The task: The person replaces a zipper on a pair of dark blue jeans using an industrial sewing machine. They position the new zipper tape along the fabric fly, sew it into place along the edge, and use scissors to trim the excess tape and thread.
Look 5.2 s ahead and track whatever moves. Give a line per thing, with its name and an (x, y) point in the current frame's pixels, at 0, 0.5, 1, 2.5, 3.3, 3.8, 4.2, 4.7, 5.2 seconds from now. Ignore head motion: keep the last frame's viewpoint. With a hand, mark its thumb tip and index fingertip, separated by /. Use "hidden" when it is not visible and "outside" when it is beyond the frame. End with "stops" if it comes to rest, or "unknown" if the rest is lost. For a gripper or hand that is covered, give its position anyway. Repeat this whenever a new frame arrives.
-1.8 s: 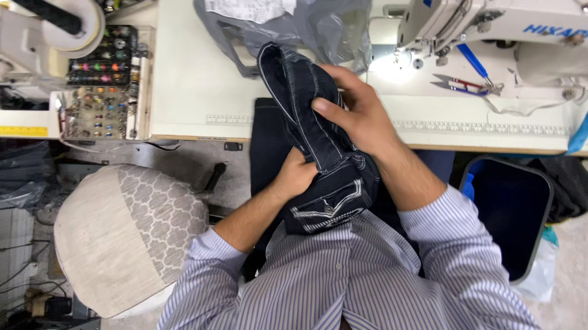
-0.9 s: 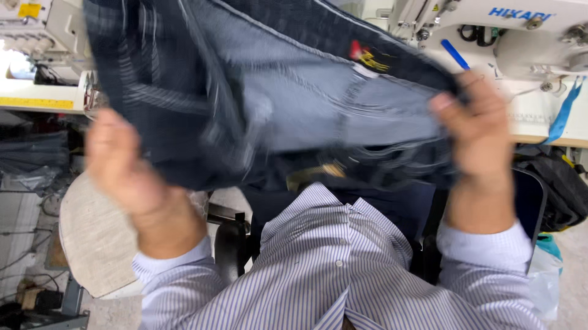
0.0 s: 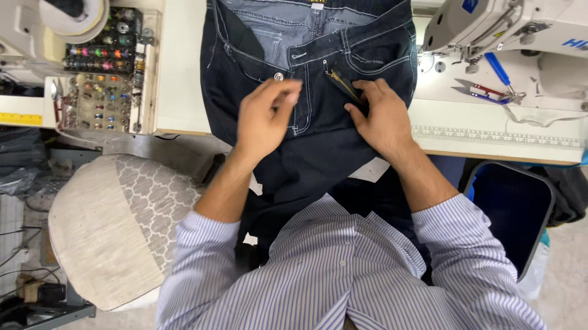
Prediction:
dark blue jeans: (303, 105) (302, 84) (306, 86) (313, 94) (313, 94) (299, 121) (226, 252) (344, 192) (296, 138)
black zipper with brass teeth: (345, 87) (356, 86) (347, 97) (361, 121) (391, 163) (304, 60) hidden hidden hidden
small safety pin: (325, 65) (349, 77) (346, 89) (568, 111) hidden hidden hidden hidden hidden
left hand: (294, 94)/(300, 87) (346, 79)/(344, 79) (342, 96)/(338, 88) (347, 98)/(339, 106) (377, 157)/(382, 140) (238, 114)/(238, 107) unknown
right hand: (348, 107)/(354, 85) (350, 93)/(355, 81) (344, 100)/(346, 88) (558, 130)/(561, 121) (388, 177)/(374, 170) (294, 112)/(286, 42) (349, 291)/(340, 258) (411, 226)/(408, 225) (380, 214)/(372, 207)

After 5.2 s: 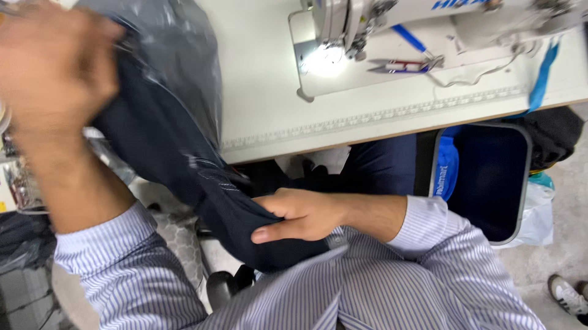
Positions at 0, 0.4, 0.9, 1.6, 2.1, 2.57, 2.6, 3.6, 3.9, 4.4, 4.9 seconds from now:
dark blue jeans: (202, 170) (295, 172) (298, 170) (306, 170) (308, 169) (308, 169) (308, 170) (306, 169) stops
left hand: (106, 31)/(112, 33) (281, 73)/(277, 68) (305, 105)/(325, 93) (306, 112)/(317, 93) (308, 121)/(315, 96) (307, 120)/(321, 92) (307, 121)/(321, 92) (309, 121)/(322, 89) (309, 121)/(322, 90) (308, 121)/(322, 88) (306, 116)/(325, 97)
right hand: (258, 238)/(262, 229) (354, 180)/(348, 185) (347, 156)/(353, 138) (325, 119)/(325, 110) (327, 123)/(321, 108) (329, 123)/(322, 113) (330, 123)/(324, 117) (326, 106)/(318, 105) (339, 98)/(339, 106) (334, 104)/(334, 103) (351, 109)/(360, 130)

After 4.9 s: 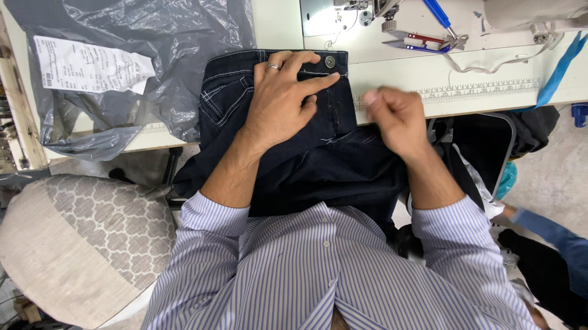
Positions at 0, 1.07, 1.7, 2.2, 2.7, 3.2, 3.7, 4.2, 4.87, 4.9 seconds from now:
dark blue jeans: (303, 156) (299, 147) (293, 139) (284, 134) (281, 132) (284, 133) (285, 141) stops
black zipper with brass teeth: hidden (359, 119) (355, 111) (357, 121) (358, 113) (352, 97) (348, 73) (320, 115) (321, 101) (321, 101)
gray plastic bag with receipt: (130, 64) (130, 64) (130, 64) (130, 64) (130, 64) (130, 64) (119, 31) (124, 60) stops
left hand: (312, 97)/(337, 78) (305, 54)/(291, 47) (289, 61)/(312, 46) (301, 47)/(317, 29) (300, 42)/outside (299, 53)/(293, 35) outside (317, 98)/(319, 100) (309, 79)/(310, 101) (309, 79)/(312, 99)
right hand: (366, 95)/(372, 120) (340, 146)/(341, 142) (345, 84)/(344, 69) (331, 82)/(325, 70) (336, 75)/(330, 67) (323, 55)/(319, 24) (346, 50)/(332, 50) (328, 125)/(339, 111) (316, 108)/(321, 85) (317, 106)/(319, 83)

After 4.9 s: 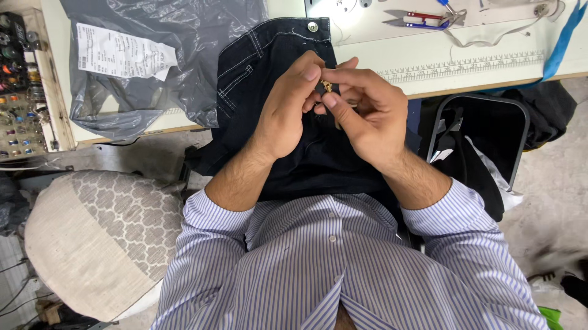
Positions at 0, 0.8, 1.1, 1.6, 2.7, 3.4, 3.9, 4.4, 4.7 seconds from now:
dark blue jeans: (299, 142) (299, 142) (299, 142) (300, 137) (302, 140) (305, 140) (304, 144) (303, 148) (312, 155)
black zipper with brass teeth: (328, 92) (315, 58) (321, 57) (322, 50) (310, 54) (303, 53) (303, 63) (308, 49) (299, 68)
left hand: (315, 68)/(320, 91) (292, 4)/(286, 28) (317, 21)/(299, 21) (323, 93)/(330, 73) (310, 99)/(326, 102) (307, 108)/(315, 99) (301, 114)/(308, 106) (341, 105)/(334, 97) (334, 116)/(328, 108)
right hand: (325, 98)/(327, 75) (312, 73)/(325, 53) (327, 103)/(323, 84) (355, 140)/(343, 126) (350, 116)/(330, 106) (345, 116)/(327, 108) (345, 123)/(324, 107) (350, 129)/(344, 127) (352, 123)/(351, 127)

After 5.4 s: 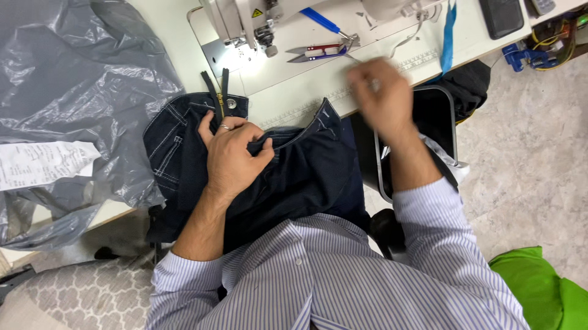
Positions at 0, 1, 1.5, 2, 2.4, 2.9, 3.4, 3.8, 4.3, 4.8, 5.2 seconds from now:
dark blue jeans: (271, 179) (275, 180) (275, 177) (275, 178) (276, 175) (278, 177) (273, 180) (266, 182) (263, 186) (260, 190) (259, 191)
red and blue thread snips: (318, 53) (318, 53) (311, 67) hidden hidden hidden hidden hidden hidden hidden hidden
razor blade: hidden hidden (344, 45) (344, 45) (344, 45) (323, 74) (301, 105) (281, 133) (281, 151) stops
white fabric strip: (407, 39) (407, 39) (407, 39) (431, 63) (413, 57) stops
right hand: (352, 75)/(348, 73) (343, 44)/(360, 48) (311, 70)/(304, 66) (402, 123)/(404, 126) (359, 120)/(363, 122) (328, 103)/(329, 66) (381, 100)/(380, 97) (275, 142)/(277, 144) (274, 156)/(287, 165) stops

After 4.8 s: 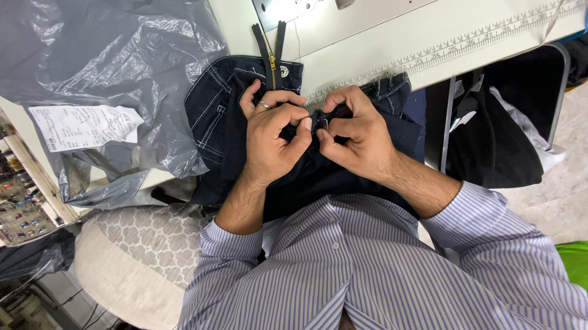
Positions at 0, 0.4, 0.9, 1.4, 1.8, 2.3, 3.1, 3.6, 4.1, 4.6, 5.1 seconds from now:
dark blue jeans: (303, 165) (302, 166) (302, 167) (303, 167) (305, 166) (304, 165) (305, 165) (305, 165) (307, 163) (318, 150) (306, 156)
razor blade: (326, 125) (326, 125) (326, 126) (328, 125) (329, 126) (329, 127) (327, 128) (329, 129) (336, 126) (418, 29) (420, 21)
left hand: (309, 119)/(307, 120) (309, 119)/(307, 121) (309, 118)/(306, 122) (308, 120)/(305, 124) (308, 121)/(304, 128) (308, 121)/(304, 127) (308, 122)/(303, 129) (308, 123)/(304, 129) (292, 120)/(286, 129) (300, 107)/(306, 98) (296, 113)/(301, 128)
right hand: (317, 130)/(332, 141) (318, 131)/(335, 143) (317, 132)/(334, 145) (319, 131)/(336, 145) (319, 131)/(336, 145) (319, 131)/(338, 144) (317, 133)/(338, 145) (318, 134)/(339, 146) (326, 130)/(346, 143) (406, 37)/(433, 57) (320, 120)/(324, 117)

